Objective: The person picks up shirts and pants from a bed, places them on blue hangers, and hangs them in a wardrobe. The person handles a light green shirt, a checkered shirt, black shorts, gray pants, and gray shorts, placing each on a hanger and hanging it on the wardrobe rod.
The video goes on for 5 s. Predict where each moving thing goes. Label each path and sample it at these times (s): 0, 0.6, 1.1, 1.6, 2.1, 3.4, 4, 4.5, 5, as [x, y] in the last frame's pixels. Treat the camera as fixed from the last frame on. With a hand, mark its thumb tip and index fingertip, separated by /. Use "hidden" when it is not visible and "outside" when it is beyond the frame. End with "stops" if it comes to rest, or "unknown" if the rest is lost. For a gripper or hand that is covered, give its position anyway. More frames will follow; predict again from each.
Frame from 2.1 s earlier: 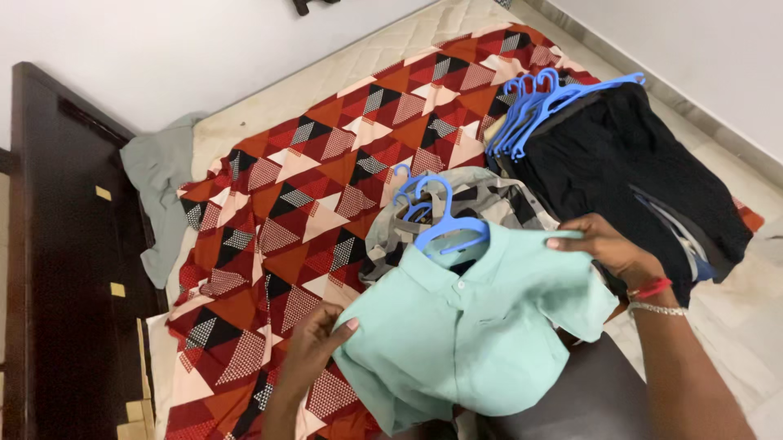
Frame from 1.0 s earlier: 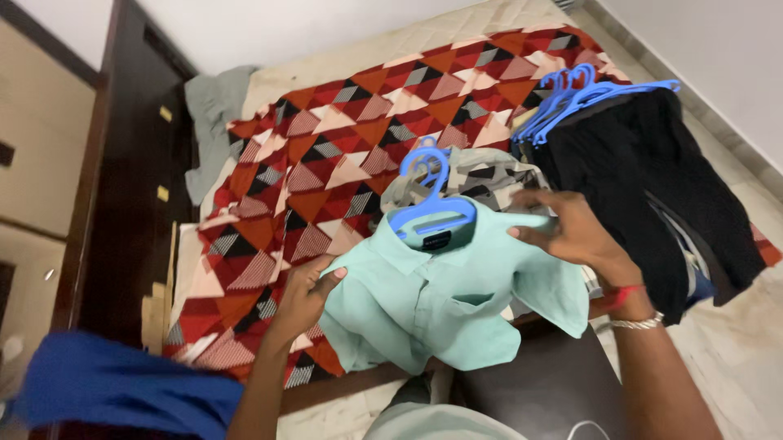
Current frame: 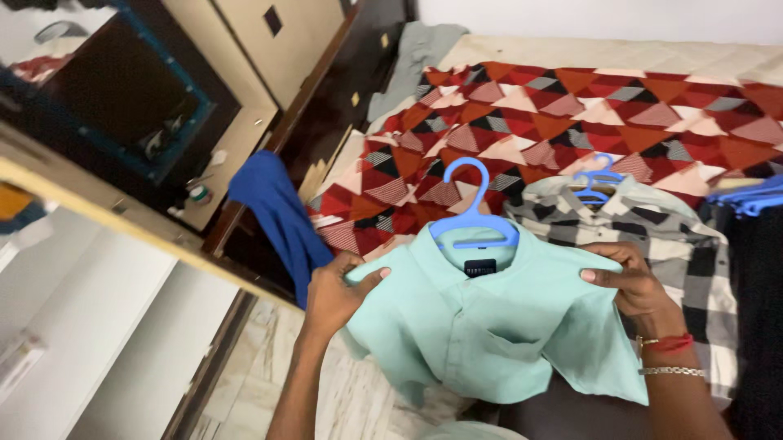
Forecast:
mint green shirt on a blue hanger: [477, 324] [297, 381] outside outside outside outside outside outside outside
left hand: [385, 272]/[362, 270] [173, 407]/[146, 427] outside outside outside outside unknown
right hand: [588, 277]/[574, 259] [376, 303]/[366, 287] [203, 322]/[192, 315] outside/[2, 351] outside outside outside outside outside

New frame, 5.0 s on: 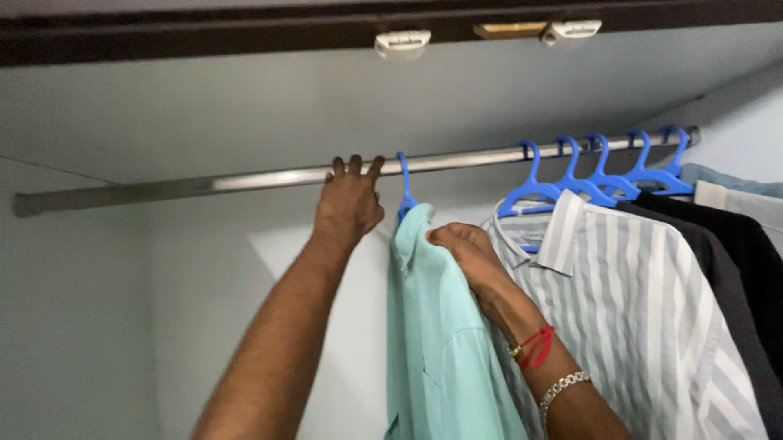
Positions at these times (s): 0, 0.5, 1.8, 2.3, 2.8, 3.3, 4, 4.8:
mint green shirt on a blue hanger: [440, 348] [424, 338] [473, 362] [500, 374] [507, 431] stops
left hand: [372, 198]/[377, 156] [382, 195]/[391, 153] [374, 219]/[383, 170] [367, 226]/[378, 175] [417, 276]/[392, 247] [357, 430]/[359, 427] outside outside
right hand: [430, 232]/[425, 246] [408, 226]/[431, 233] [513, 243]/[523, 232] [527, 252]/[537, 236] [503, 292]/[501, 284] [524, 384]/[517, 399] outside unknown

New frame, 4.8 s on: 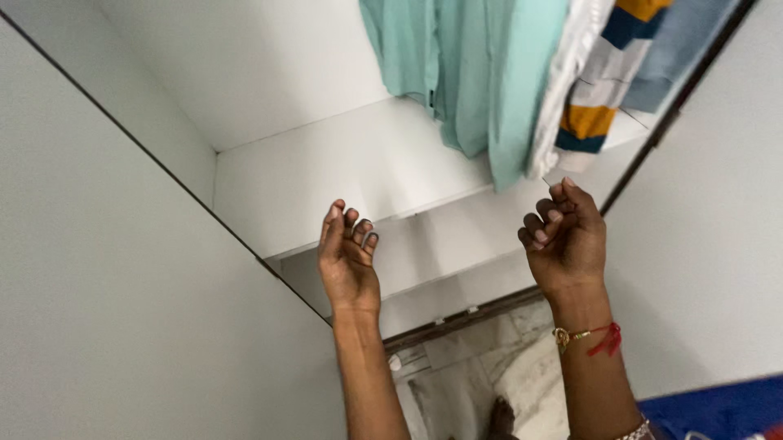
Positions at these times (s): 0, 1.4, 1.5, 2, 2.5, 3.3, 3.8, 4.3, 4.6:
left hand: [337, 211]/[342, 206] outside outside outside unknown

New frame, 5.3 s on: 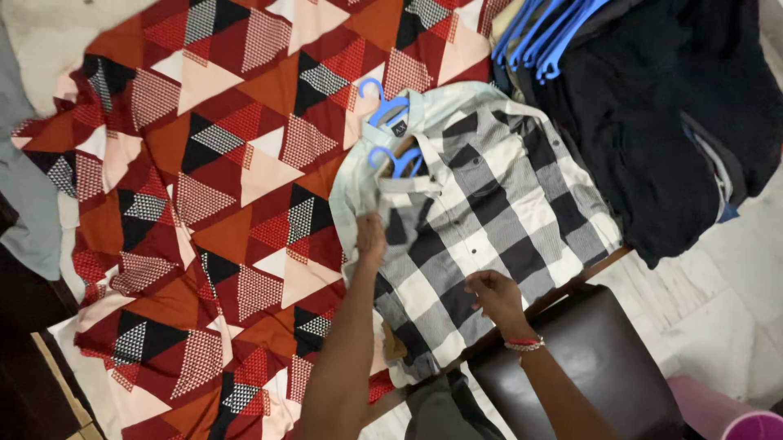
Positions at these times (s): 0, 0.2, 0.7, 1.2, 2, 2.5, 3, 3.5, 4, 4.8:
black and white checkered shirt on a blue hanger: [483, 238] [492, 240] [496, 283] [520, 365] [541, 409] [543, 403] [527, 378] [522, 403] [487, 383] [497, 402]
left hand: [378, 210]/[376, 217] [426, 236]/[412, 237] [417, 288]/[405, 280] [411, 422]/[423, 393] outside outside outside outside unknown
right hand: [469, 279]/[468, 281] [471, 284]/[469, 284] [505, 261]/[542, 219] [543, 363]/[548, 323] outside/[597, 438] outside/[639, 392] [680, 370]/[663, 348] outside outside [757, 352]/[708, 317]

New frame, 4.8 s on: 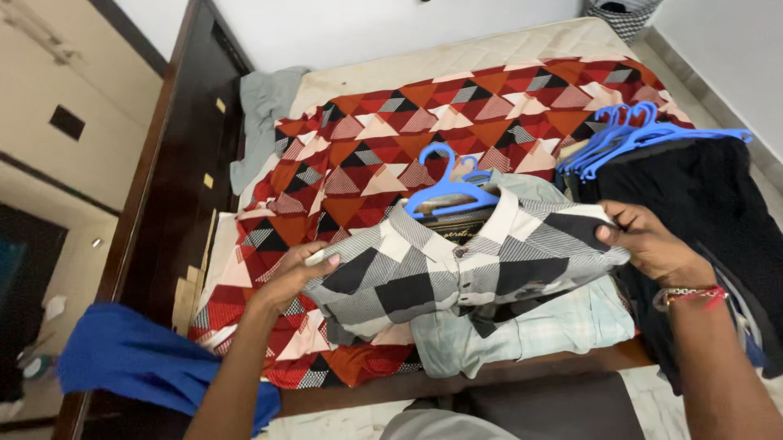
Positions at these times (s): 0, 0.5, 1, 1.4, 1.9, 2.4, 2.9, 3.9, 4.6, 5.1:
black and white checkered shirt on a blue hanger: [462, 271] [413, 308] [313, 408] outside outside outside outside hidden hidden hidden
left hand: [340, 261]/[344, 259] [280, 356]/[273, 328] outside outside outside outside unknown
right hand: [594, 235]/[579, 224] [524, 219]/[511, 209] [403, 251]/[392, 242] [238, 354]/[229, 342] outside outside outside unknown

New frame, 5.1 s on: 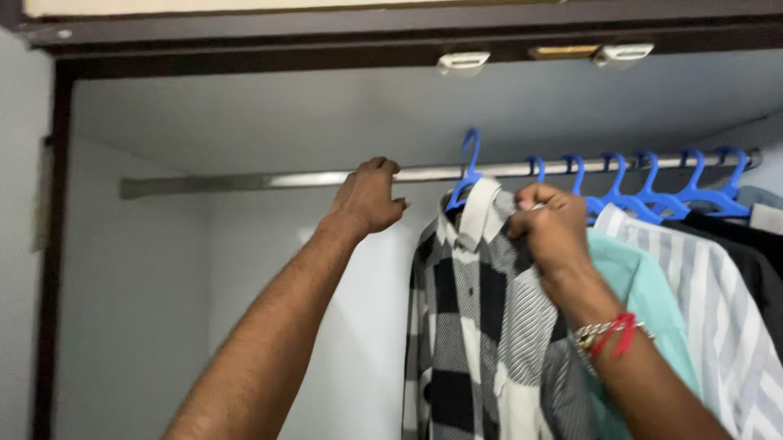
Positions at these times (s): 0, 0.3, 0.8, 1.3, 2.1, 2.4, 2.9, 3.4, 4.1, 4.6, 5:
black and white checkered shirt on a blue hanger: [483, 330] [461, 305] [443, 300] [471, 309] [462, 374] [415, 418] [415, 418] [415, 418] [415, 418] hidden hidden
left hand: [404, 202]/[392, 170] [398, 201]/[400, 150] [404, 191]/[399, 145] [406, 199]/[404, 144] [414, 230]/[389, 184] [411, 292]/[406, 279] [472, 378]/[486, 384] outside unknown
right hand: [511, 224]/[520, 212] [482, 248]/[490, 237] [470, 230]/[499, 220] [534, 231]/[552, 225] [533, 344]/[574, 297] [643, 398]/[667, 385] outside unknown

